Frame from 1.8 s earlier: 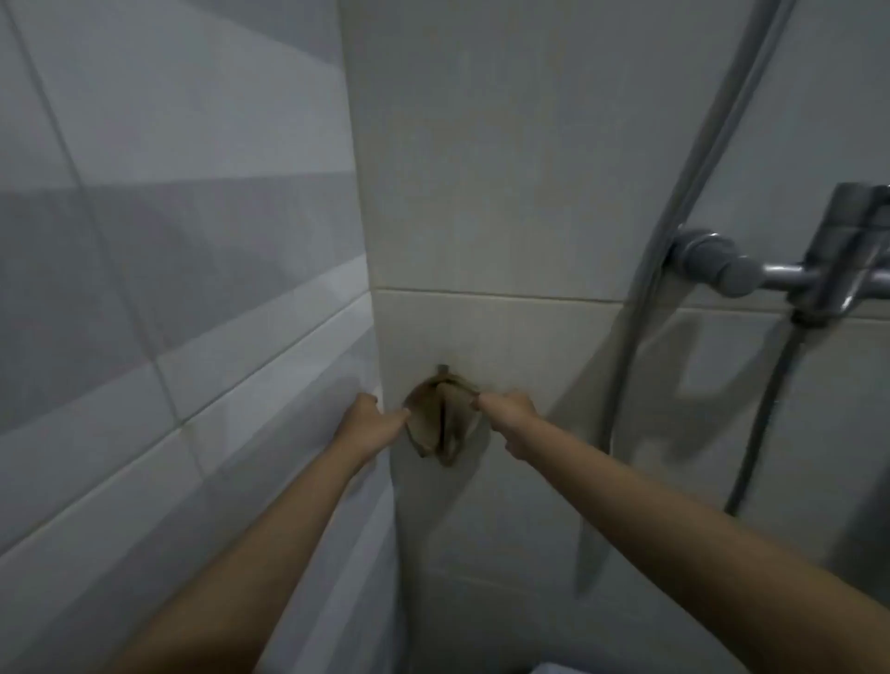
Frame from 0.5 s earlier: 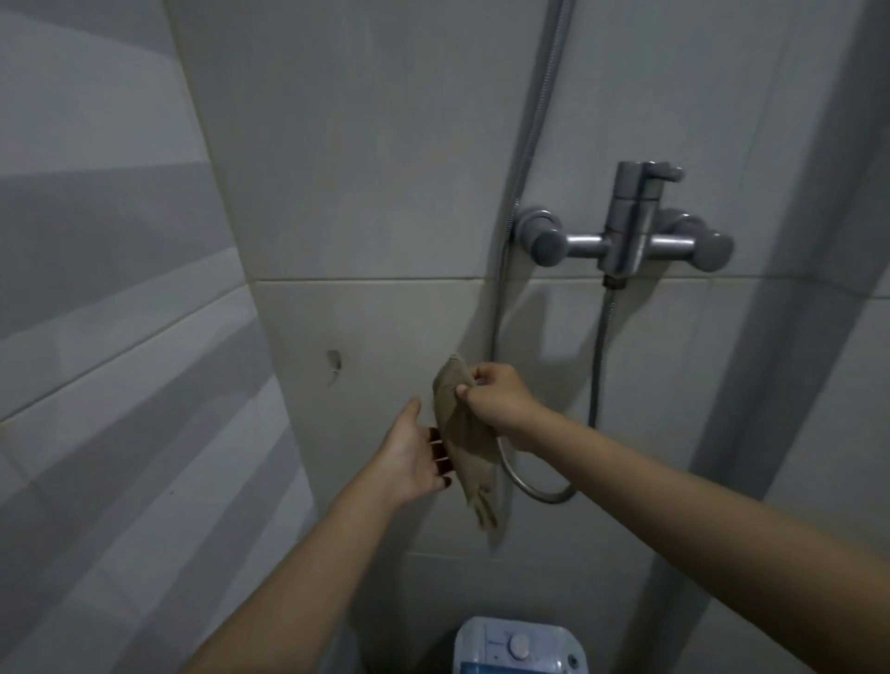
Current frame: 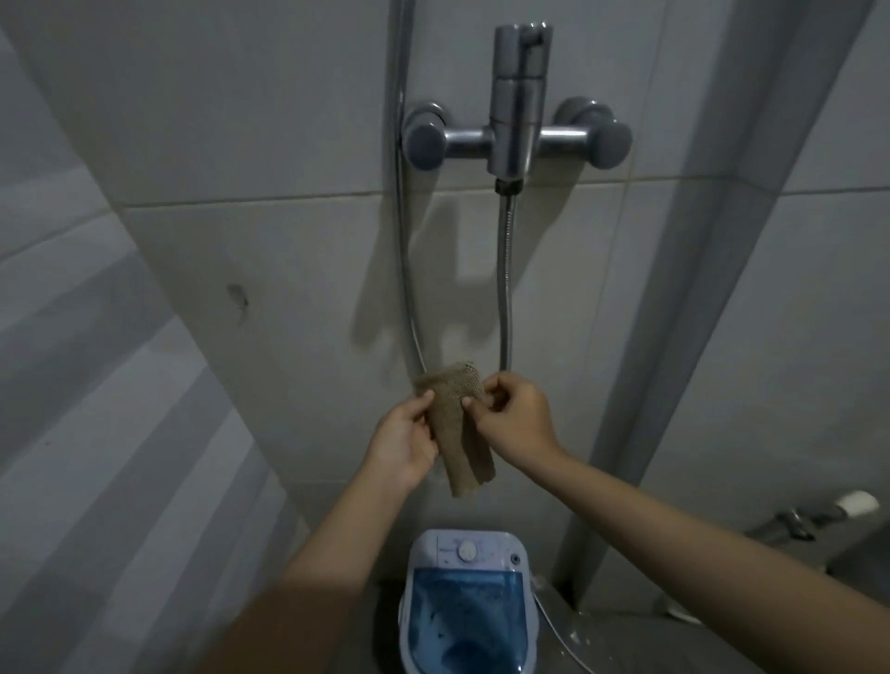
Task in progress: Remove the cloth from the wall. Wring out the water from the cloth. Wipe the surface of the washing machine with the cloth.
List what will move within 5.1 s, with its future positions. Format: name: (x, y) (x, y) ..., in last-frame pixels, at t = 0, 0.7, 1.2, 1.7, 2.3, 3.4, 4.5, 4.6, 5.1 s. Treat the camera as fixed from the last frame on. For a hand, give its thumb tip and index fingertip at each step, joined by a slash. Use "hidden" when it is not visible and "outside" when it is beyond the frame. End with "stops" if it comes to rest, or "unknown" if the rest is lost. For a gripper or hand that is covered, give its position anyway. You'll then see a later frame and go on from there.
brown cloth: (458, 425) (448, 503) (462, 542) (461, 581) (447, 616) (423, 557) outside outside outside
left hand: (434, 395)/(449, 386) (433, 467)/(430, 461) (456, 560)/(452, 523) (456, 574)/(451, 570) (445, 603)/(446, 612) outside/(414, 592) outside/(407, 590) outside/(410, 594) outside/(421, 593)
right hand: (464, 397)/(474, 398) (451, 490)/(465, 479) (457, 558)/(463, 515) (466, 579)/(473, 567) (450, 630)/(445, 593) (436, 563)/(423, 541) outside/(407, 672) outside outside

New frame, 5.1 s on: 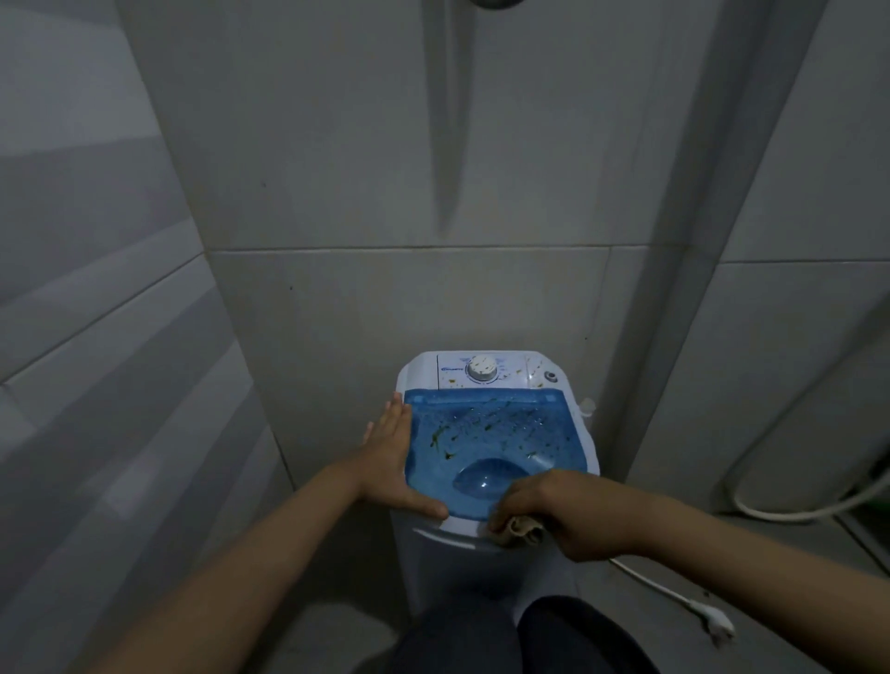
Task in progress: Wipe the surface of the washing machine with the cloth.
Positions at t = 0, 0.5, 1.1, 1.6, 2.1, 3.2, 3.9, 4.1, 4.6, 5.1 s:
brown cloth: (521, 528) (560, 359) (569, 390) (577, 455) hidden (427, 376) (466, 352) (469, 357) (480, 384) (455, 350)
right hand: (542, 526)/(493, 525) (563, 376)/(551, 357) (571, 398)/(559, 383) (586, 471)/(582, 439) (556, 568)/(563, 555) (446, 371)/(436, 356) (475, 353)/(465, 349) (477, 358)/(472, 349) (492, 384)/(482, 367) (470, 356)/(449, 340)

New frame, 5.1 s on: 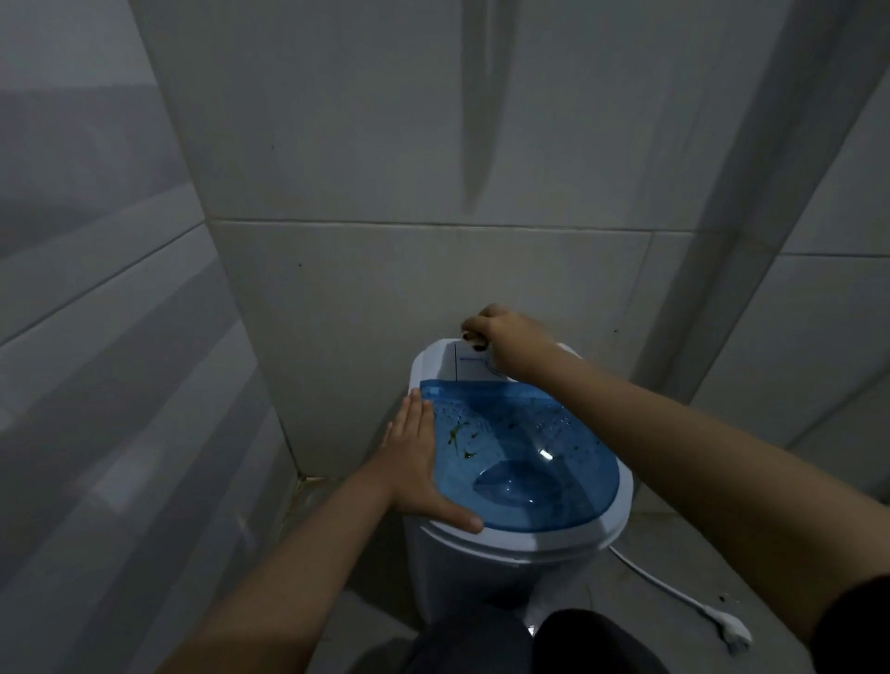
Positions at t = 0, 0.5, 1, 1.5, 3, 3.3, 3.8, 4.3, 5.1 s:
brown cloth: (476, 339) (461, 388) (538, 366) (519, 356) (567, 408) (576, 454) (557, 538) (527, 366) (546, 488)
right hand: (493, 346)/(470, 328) (483, 386)/(451, 371) (560, 375)/(528, 363) (523, 371)/(515, 344) (588, 423)/(555, 398) (586, 476)/(564, 437) (586, 542)/(545, 520) (552, 378)/(530, 372) (571, 503)/(530, 465)

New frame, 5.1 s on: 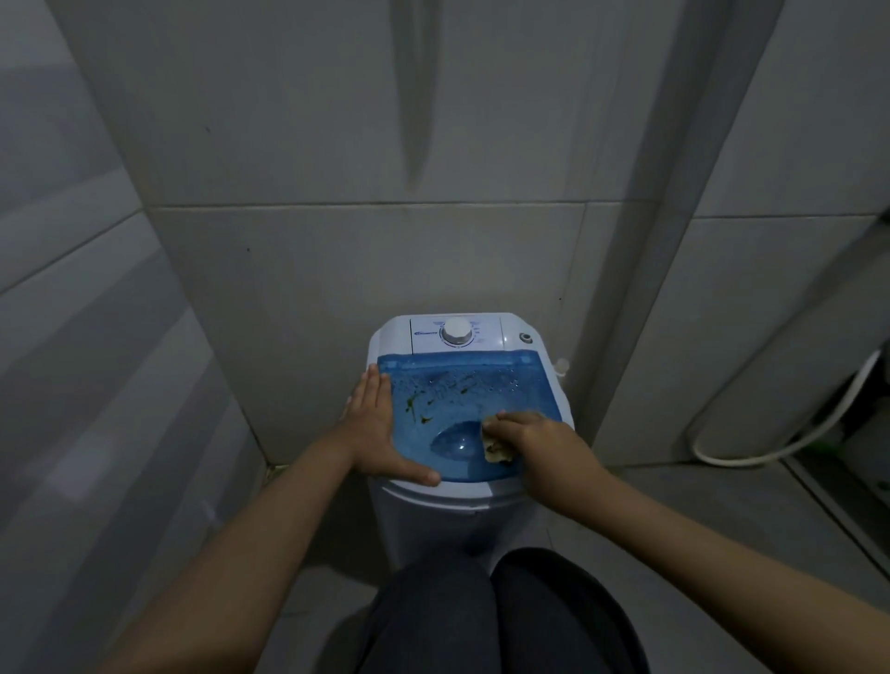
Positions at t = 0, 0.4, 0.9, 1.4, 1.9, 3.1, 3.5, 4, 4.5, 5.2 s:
brown cloth: (496, 442) (453, 361) (452, 378) (449, 423) (398, 356) (444, 447) (454, 436) (456, 405) (485, 475) (471, 515)
right hand: (519, 453)/(482, 423) (475, 371)/(451, 362) (470, 381)/(450, 364) (467, 426)/(437, 414) (416, 355)/(395, 346) (459, 443)/(420, 434) (467, 441)/(444, 424) (462, 399)/(452, 387) (489, 463)/(448, 454) (485, 510)/(445, 501)

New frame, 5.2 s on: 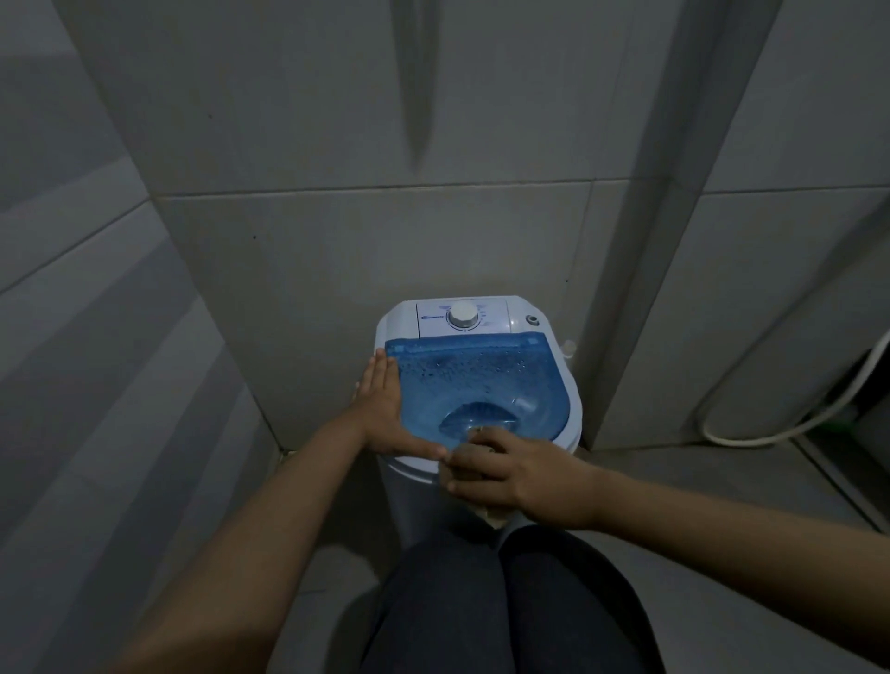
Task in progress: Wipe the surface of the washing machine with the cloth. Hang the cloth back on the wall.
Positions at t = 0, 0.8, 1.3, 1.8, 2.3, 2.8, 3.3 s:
brown cloth: (480, 493) (557, 458) (525, 378) (500, 317) (434, 176) outside outside
left hand: (450, 454)/(393, 352) (448, 454)/(392, 351) (493, 395)/(476, 356) (463, 297)/(481, 297) (404, 133)/(410, 155) outside outside
right hand: (493, 488)/(454, 479) (580, 460)/(547, 463) (530, 367)/(520, 356) (517, 281)/(504, 298) (457, 165)/(463, 183) outside outside

